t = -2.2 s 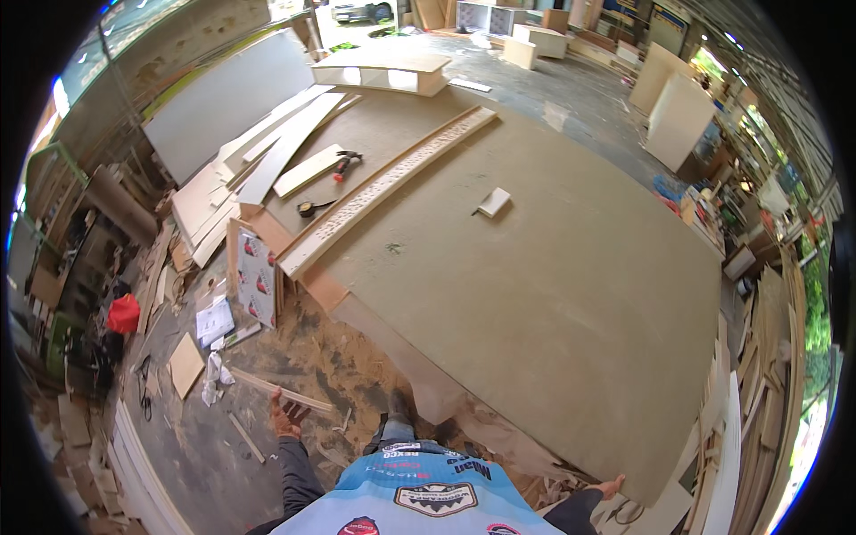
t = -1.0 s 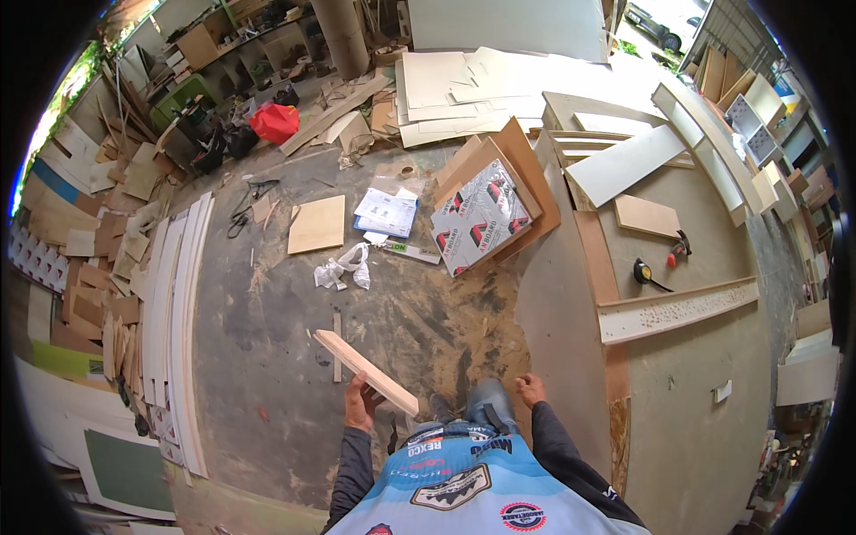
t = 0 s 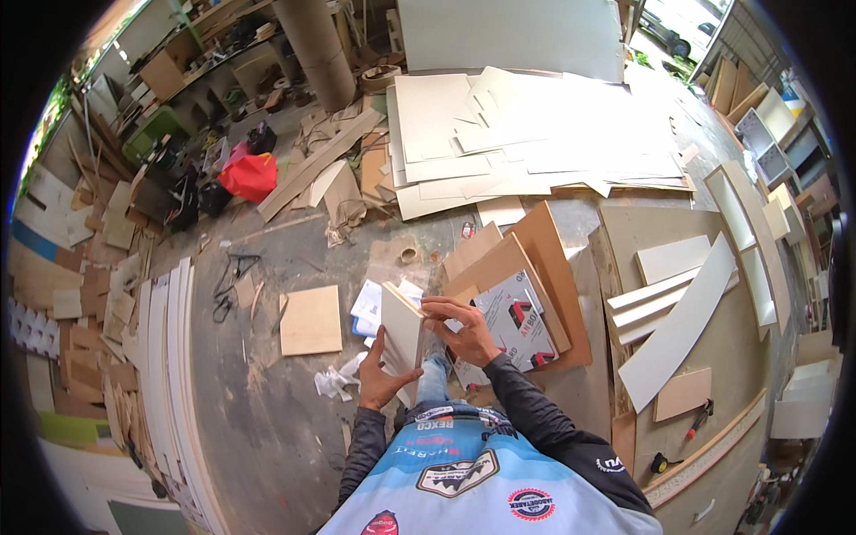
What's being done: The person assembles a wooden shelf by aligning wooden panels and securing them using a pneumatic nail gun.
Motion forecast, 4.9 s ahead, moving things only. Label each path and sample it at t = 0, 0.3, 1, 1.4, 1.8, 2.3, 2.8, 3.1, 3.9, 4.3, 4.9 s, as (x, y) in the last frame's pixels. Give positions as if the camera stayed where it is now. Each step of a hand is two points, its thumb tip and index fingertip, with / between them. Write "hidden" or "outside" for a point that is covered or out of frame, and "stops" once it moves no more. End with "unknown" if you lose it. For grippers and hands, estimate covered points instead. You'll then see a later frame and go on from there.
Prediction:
small white laminated wooden panel: (403, 334) (413, 259) (464, 135) (520, 104) (582, 129) (658, 131) (708, 133) (738, 144) (754, 184) (765, 208) (781, 282)
left hand: (418, 371)/(379, 323) (414, 314)/(392, 257) (444, 161)/(450, 126) (493, 118)/(512, 91) (555, 130)/(581, 115) (634, 131)/(657, 124) (691, 138)/(707, 126) (719, 144)/(734, 131) (750, 176)/(747, 180) (764, 206)/(761, 211) (779, 273)/(775, 274)
right hand: (429, 324)/(422, 307) (445, 258)/(442, 250) (488, 137)/(483, 147) (540, 115)/(536, 125) (592, 145)/(585, 149) (665, 138)/(663, 145) (713, 137)/(714, 141) (743, 149)/(745, 152) (760, 187)/(760, 194) (769, 206)/(767, 212) (780, 257)/(776, 261)

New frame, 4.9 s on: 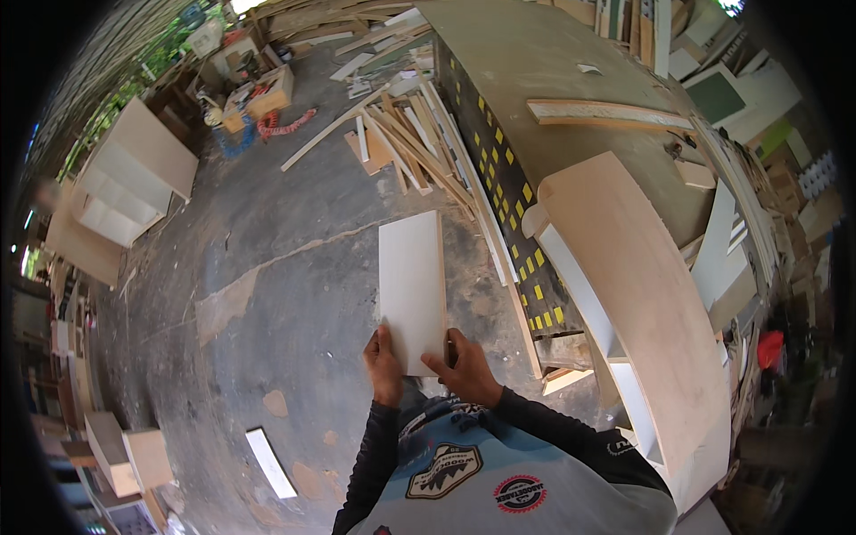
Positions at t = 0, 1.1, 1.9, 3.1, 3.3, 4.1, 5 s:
small white laminated wooden panel: (412, 292) (534, 192) (559, 198) (563, 208) (564, 205) (561, 204) (547, 202)
left hand: (382, 327)/(398, 328) (533, 197)/(535, 196) (561, 194)/(572, 194) (599, 185)/(614, 194) (606, 179)/(616, 190) (609, 180)/(611, 193) (586, 186)/(602, 187)
right hand: (427, 356)/(441, 348) (491, 206)/(514, 207) (514, 224)/(523, 231) (526, 228)/(525, 233) (522, 228)/(526, 236) (518, 224)/(525, 243) (516, 215)/(512, 221)

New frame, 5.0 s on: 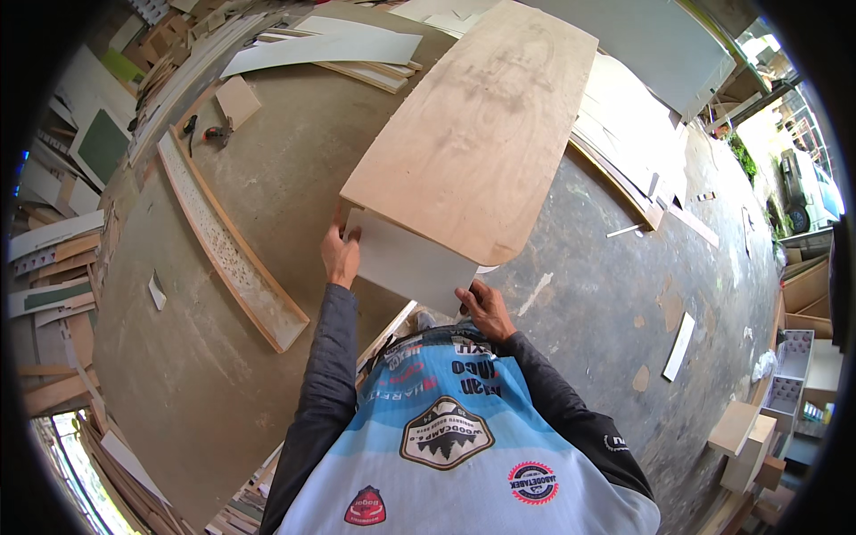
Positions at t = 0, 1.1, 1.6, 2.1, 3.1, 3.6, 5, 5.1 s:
small white laminated wooden panel: (412, 265) (408, 242) stops
left hand: (354, 227)/(339, 207) (352, 210)/(347, 196) (350, 209)/(347, 194) (350, 207)/(348, 193) (351, 204)/(351, 192) (350, 205)/(348, 192) (348, 193)/(351, 193) (346, 194)/(348, 187)
right hand: (459, 291)/(461, 292) (479, 261)/(480, 274) (484, 260)/(475, 279) (471, 272)/(479, 264) (473, 268)/(479, 264) (471, 270)/(479, 269) (514, 251)/(507, 245) (512, 252)/(507, 245)

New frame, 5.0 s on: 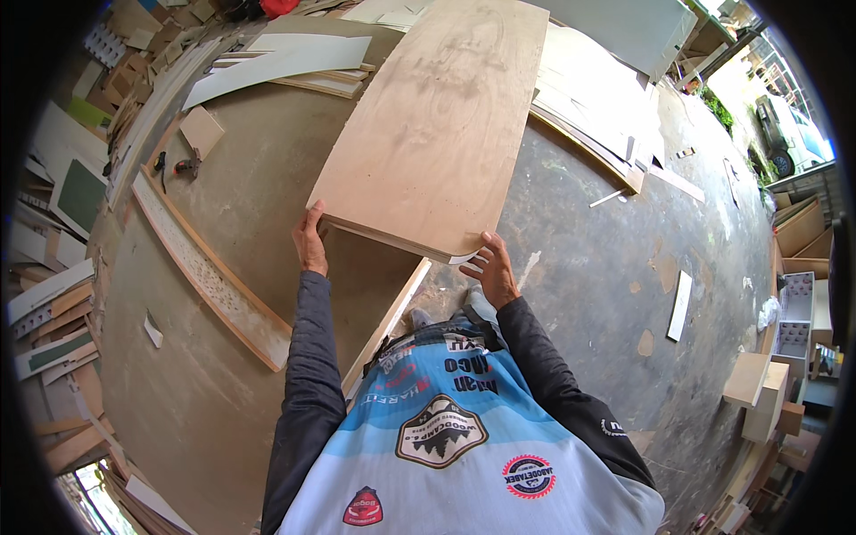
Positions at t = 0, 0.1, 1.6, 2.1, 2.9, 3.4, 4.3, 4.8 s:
small white laminated wooden panel: (388, 241) (387, 242) (437, 281) (386, 291) (330, 302) (334, 257) hidden hidden
left hand: (317, 204)/(321, 204) (315, 206)/(316, 198) (352, 277)/(336, 273) (371, 291)/(361, 283) (351, 317)/(320, 316) (530, 466)/(518, 467) (565, 498)/(558, 499) (563, 512)/(565, 509)
right hand: (489, 236)/(483, 230) (487, 237)/(483, 230) (530, 232)/(505, 234) (442, 263)/(431, 275) (563, 340)/(565, 335) (534, 358)/(528, 355) (485, 481)/(481, 474) outside

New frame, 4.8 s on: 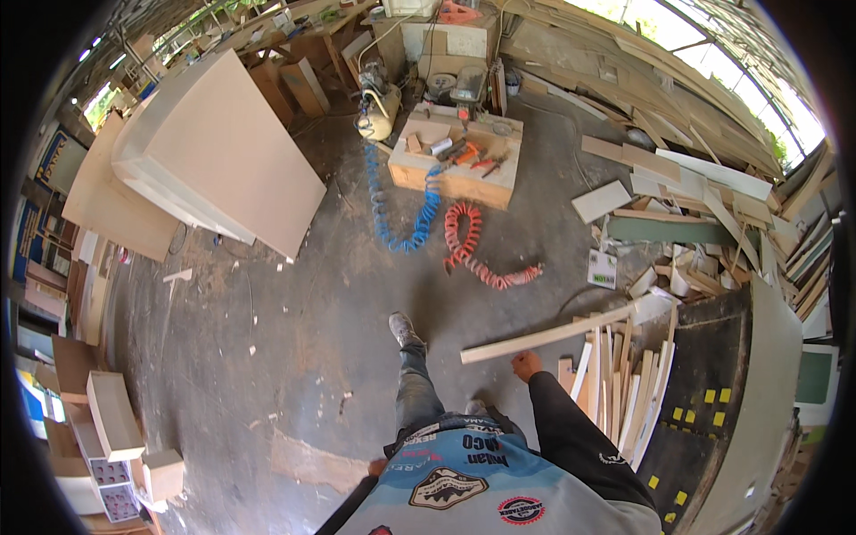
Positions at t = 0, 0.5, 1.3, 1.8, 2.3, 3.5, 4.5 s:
orange pneumatic nail gun: (463, 154) (463, 154) (463, 154) (467, 153) (468, 138) (482, 126) (262, 482)
blue coiled air hose: (405, 241) (405, 241) (405, 241) (405, 241) (410, 237) (388, 213) (360, 317)
left hand: (391, 457)/(387, 454) (316, 298)/(317, 297) (409, 186)/(409, 191) (451, 181)/(453, 172) (446, 158)/(444, 157) (425, 136)/(425, 138) (334, 397)/(356, 393)
right hand: (511, 359)/(512, 363) (455, 270)/(457, 277) (470, 186)/(475, 194) (453, 184)/(462, 190) (455, 175)/(459, 181) (453, 181)/(459, 185) (308, 447)/(310, 450)

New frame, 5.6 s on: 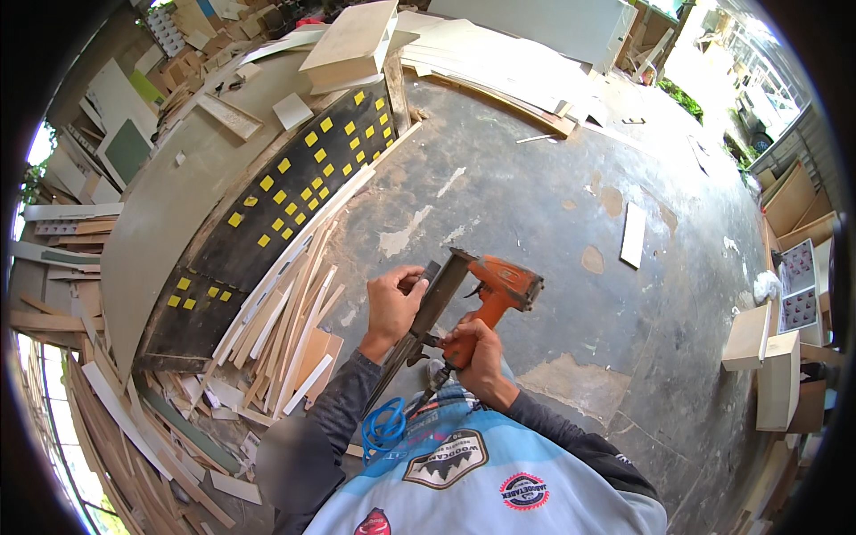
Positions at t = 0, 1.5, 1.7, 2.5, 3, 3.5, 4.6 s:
orange pneumatic nail gun: (475, 301) (388, 69) (357, 60) (347, 31) (365, 27) (392, 45) (367, 50)
blue coiled air hose: (384, 428) (354, 151) (338, 132) (338, 88) (361, 80) (390, 115) (367, 125)
strip of brad nails: (429, 272) (371, 64) (340, 60) hidden hidden hidden hidden
left hand: (423, 282)/(422, 271) (290, 114)/(309, 120) (271, 113)/(288, 110) (265, 73)/(276, 64) (306, 41)/(314, 40) (344, 83)/(345, 89) (290, 124)/(284, 135)
right hand: (462, 325)/(464, 324) (390, 72)/(391, 76) (361, 65)/(363, 68) (356, 35)/(356, 39) (374, 29)/(375, 33) (399, 47)/(401, 49) (365, 45)/(380, 48)

